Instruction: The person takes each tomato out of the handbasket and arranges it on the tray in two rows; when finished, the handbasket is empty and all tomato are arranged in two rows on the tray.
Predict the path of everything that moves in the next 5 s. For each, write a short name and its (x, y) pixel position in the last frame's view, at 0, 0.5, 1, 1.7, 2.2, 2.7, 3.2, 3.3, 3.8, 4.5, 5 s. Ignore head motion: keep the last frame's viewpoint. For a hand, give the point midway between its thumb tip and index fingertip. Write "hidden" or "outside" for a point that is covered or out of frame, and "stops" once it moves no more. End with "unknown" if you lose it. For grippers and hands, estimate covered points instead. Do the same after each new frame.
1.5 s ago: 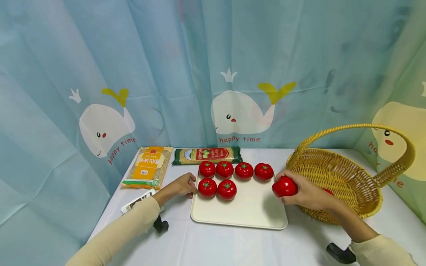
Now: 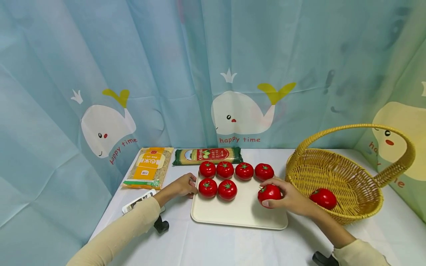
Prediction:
red tomato: (270, 196) (265, 196) (260, 195) (255, 193) (251, 192) (248, 191) stops
right hand: (271, 194) (267, 196) (265, 196) (260, 191) (256, 191) (254, 191) (255, 189) (257, 189) (271, 190) (322, 190) (330, 188)

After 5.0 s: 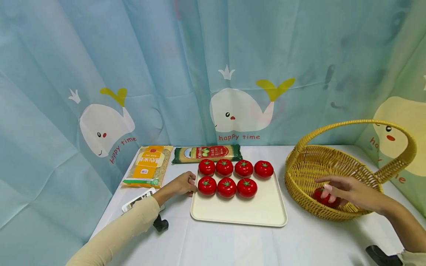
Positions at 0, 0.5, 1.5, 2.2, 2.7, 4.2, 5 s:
red tomato: (326, 197) (324, 180) (327, 177) (328, 177) (323, 174) (321, 170) (318, 166)
right hand: (330, 185) (327, 182) (334, 168) (332, 166) (328, 166) (326, 169) (324, 164)

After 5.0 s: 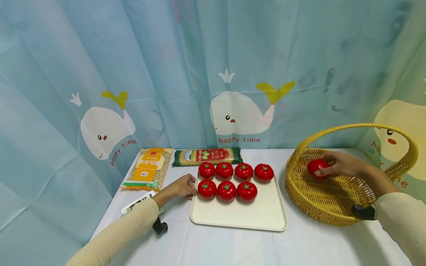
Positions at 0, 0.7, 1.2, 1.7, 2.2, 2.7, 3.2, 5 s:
red tomato: (318, 169) (318, 168) (320, 174) (309, 193) (295, 203) (283, 205) (277, 207) (268, 200)
right hand: (325, 167) (326, 168) (329, 175) (313, 194) (295, 202) (282, 205) (277, 200) (272, 199)

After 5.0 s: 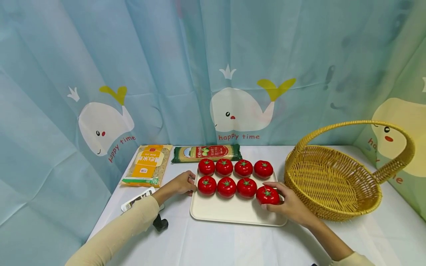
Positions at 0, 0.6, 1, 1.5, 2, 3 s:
red tomato: (268, 197) (270, 190) stops
right hand: (272, 195) (274, 188) stops

